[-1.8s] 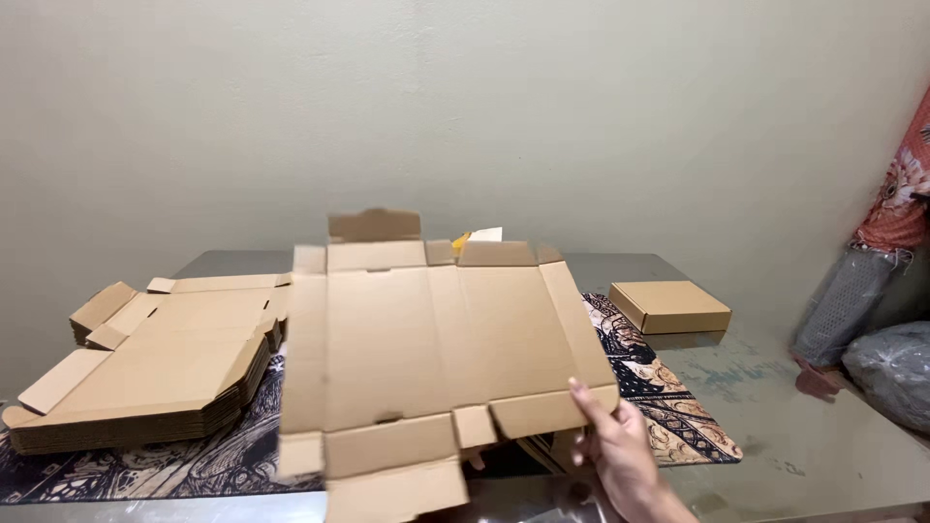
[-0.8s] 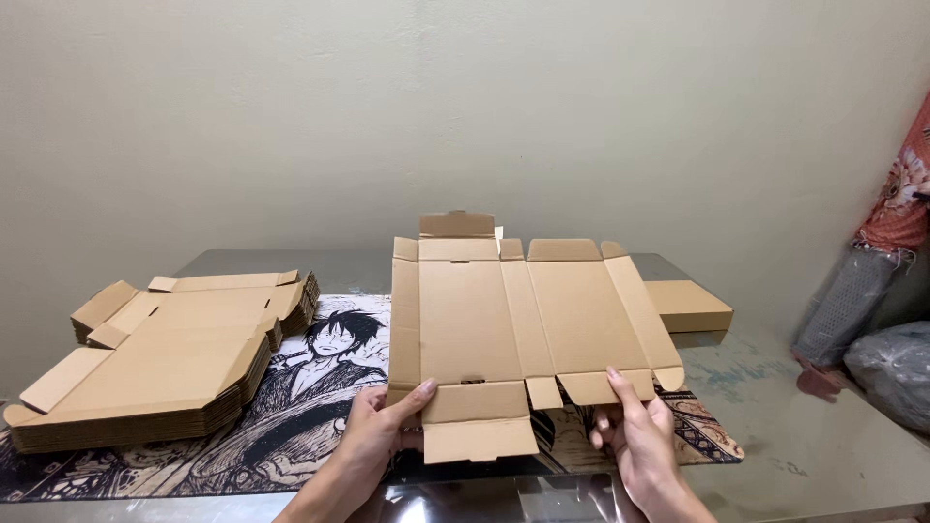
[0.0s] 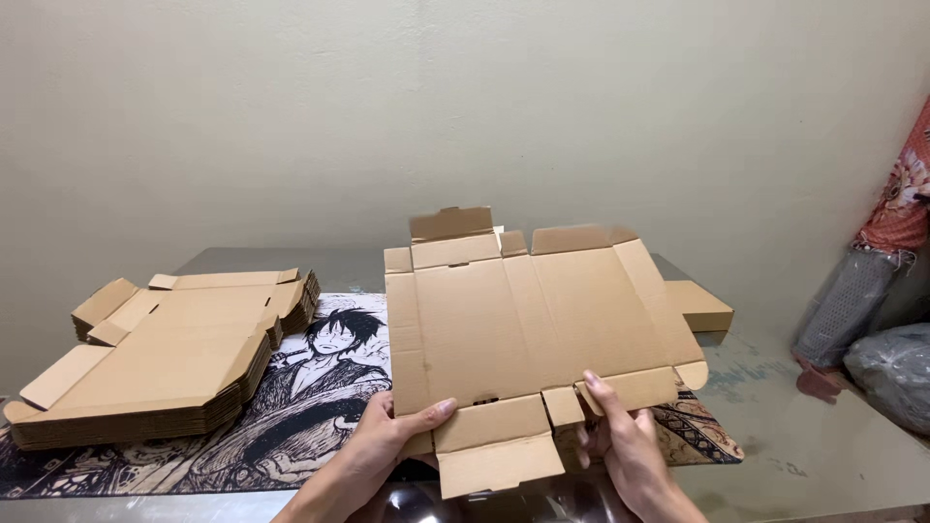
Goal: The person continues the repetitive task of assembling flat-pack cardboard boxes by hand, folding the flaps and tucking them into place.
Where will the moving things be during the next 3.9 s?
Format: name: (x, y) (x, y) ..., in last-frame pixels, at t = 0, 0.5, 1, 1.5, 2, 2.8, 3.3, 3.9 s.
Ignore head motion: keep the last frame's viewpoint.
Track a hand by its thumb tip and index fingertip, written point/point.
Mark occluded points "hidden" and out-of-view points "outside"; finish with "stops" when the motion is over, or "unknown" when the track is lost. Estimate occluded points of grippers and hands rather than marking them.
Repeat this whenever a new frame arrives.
flat cardboard box blank: (526, 325) (520, 336) (523, 331) (527, 332) (524, 331) (486, 311) (491, 311) (495, 307)
left hand: (451, 407)/(457, 395) (457, 421)/(447, 391) (460, 420)/(449, 390) (462, 421)/(426, 393) (476, 435)/(472, 408) (486, 444)/(475, 407) (484, 453)/(474, 416) (482, 452)/(472, 404)
right hand: (587, 377)/(589, 388) (571, 382)/(589, 407) (564, 394)/(569, 408) (547, 399)/(557, 402) (545, 404)/(543, 407) (537, 412)/(524, 409) (534, 416)/(521, 409) (534, 417)/(525, 424)

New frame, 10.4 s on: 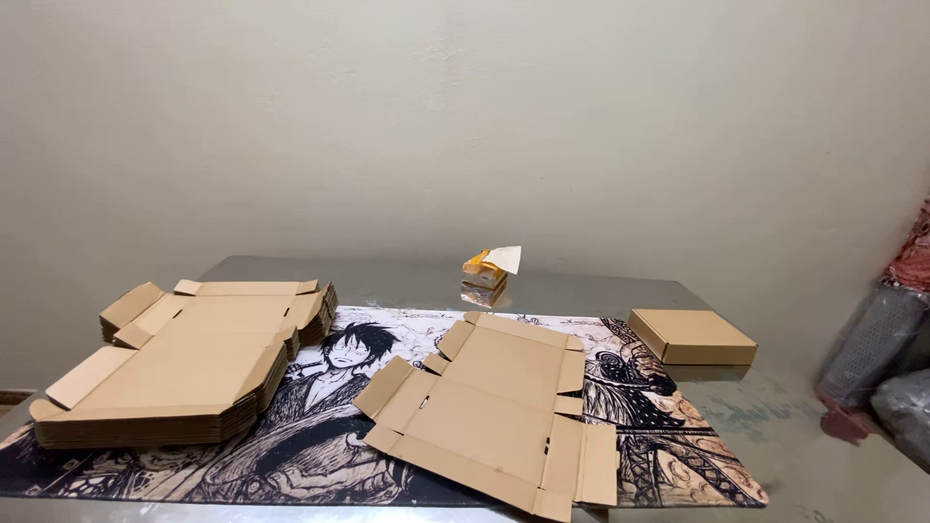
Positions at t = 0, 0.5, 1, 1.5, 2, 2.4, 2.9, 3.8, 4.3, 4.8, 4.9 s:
flat cardboard box blank: (494, 400) (494, 400) (494, 400) (507, 391) (498, 389) (494, 359) (506, 349) stops

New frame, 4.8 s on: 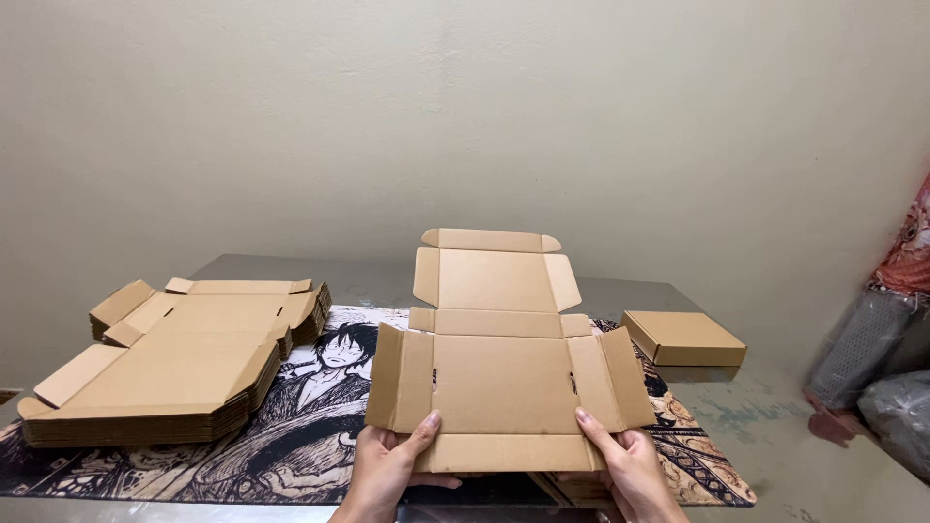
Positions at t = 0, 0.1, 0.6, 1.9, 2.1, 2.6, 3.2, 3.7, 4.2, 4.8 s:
flat cardboard box blank: (500, 344) (500, 346) (499, 345) (501, 340) (501, 345) (504, 351) (514, 330) (507, 287) (502, 290) (488, 270)
left hand: (439, 418)/(433, 404) (438, 417)/(434, 406) (436, 416)/(429, 400) (438, 413)/(432, 399) (440, 413)/(436, 405) (465, 437)/(452, 423) (476, 423)/(455, 397) (475, 362)/(460, 346) (469, 344)/(453, 344) (453, 325)/(439, 327)
right hand: (580, 414)/(571, 414) (579, 413)/(572, 417) (578, 413)/(569, 416) (580, 409)/(570, 412) (581, 408)/(573, 408) (584, 405)/(577, 415) (587, 393)/(581, 397) (568, 337)/(573, 341) (569, 336)/(570, 344) (591, 327)/(565, 323)

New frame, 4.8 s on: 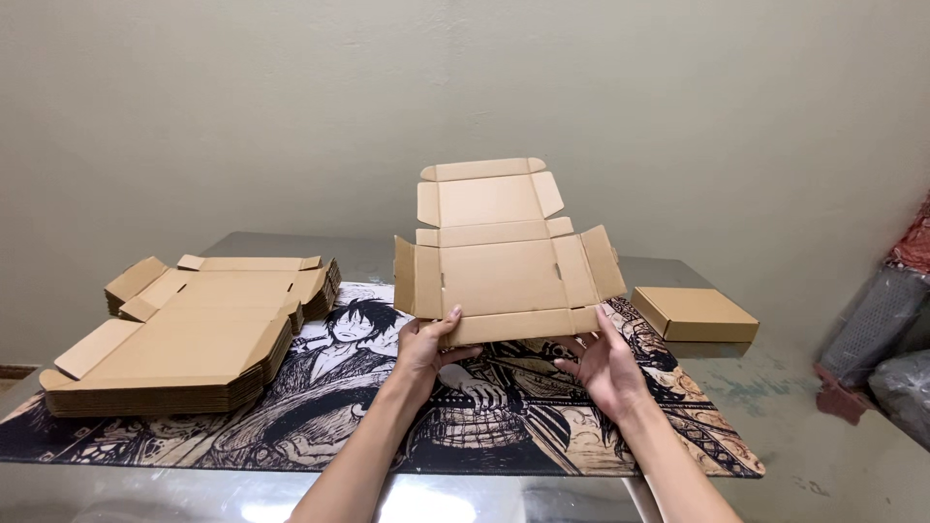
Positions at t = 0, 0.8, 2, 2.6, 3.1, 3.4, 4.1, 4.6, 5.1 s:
flat cardboard box blank: (497, 250) (524, 269) (515, 272) (517, 267) (526, 271) (523, 267) (520, 276) (520, 278) (504, 272)
left hand: (461, 306)/(448, 308) (486, 318)/(479, 322) (497, 333)/(479, 319) (496, 339)/(476, 316) (488, 324)/(474, 328) (485, 326)/(465, 331) (450, 282)/(462, 297) (470, 309)/(467, 311) (446, 320)/(448, 307)
right hand: (601, 308)/(575, 304) (587, 314)/(574, 319) (634, 312)/(588, 311) (604, 313)/(595, 313) (587, 323)/(604, 311) (594, 310)/(592, 306) (580, 316)/(584, 309) (578, 314)/(582, 308) (562, 318)/(566, 309)

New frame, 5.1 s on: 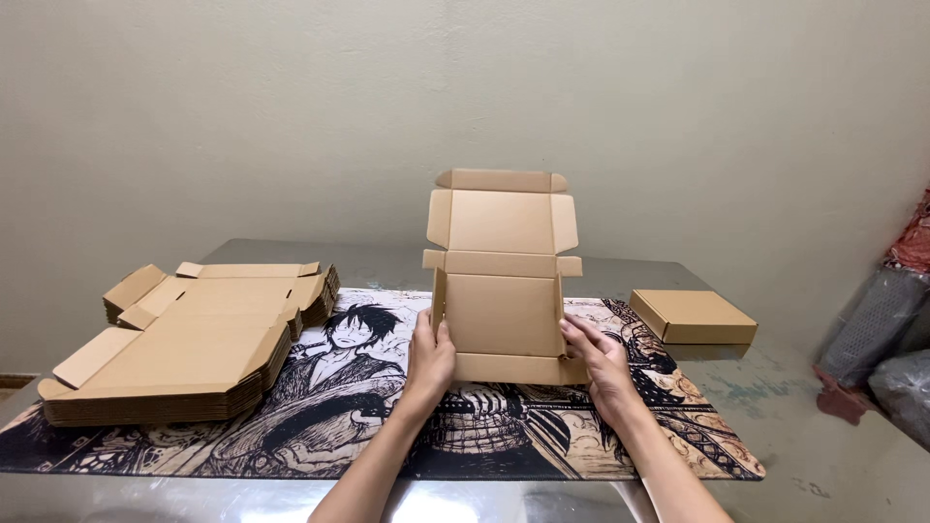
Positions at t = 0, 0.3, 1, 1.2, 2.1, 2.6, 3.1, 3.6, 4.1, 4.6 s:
flat cardboard box blank: (501, 276) (496, 271) (492, 279) (490, 281) (499, 283) (502, 286) (501, 288) (506, 293) (509, 304) (506, 308)
left hand: (443, 326)/(445, 312) (437, 303)/(437, 306) (439, 300)/(437, 310) (426, 301)/(440, 314) (458, 307)/(449, 302) (471, 313)/(457, 302) (480, 322)/(460, 306) (477, 330)/(456, 312) (479, 337)/(463, 323) (467, 335)/(463, 327)
right hand: (560, 322)/(564, 313) (549, 331)/(555, 314) (531, 348)/(547, 318) (539, 340)/(555, 310) (547, 333)/(555, 302) (557, 334)/(564, 302) (563, 324)/(566, 304) (551, 341)/(562, 315) (554, 342)/(561, 326) (560, 331)/(573, 316)

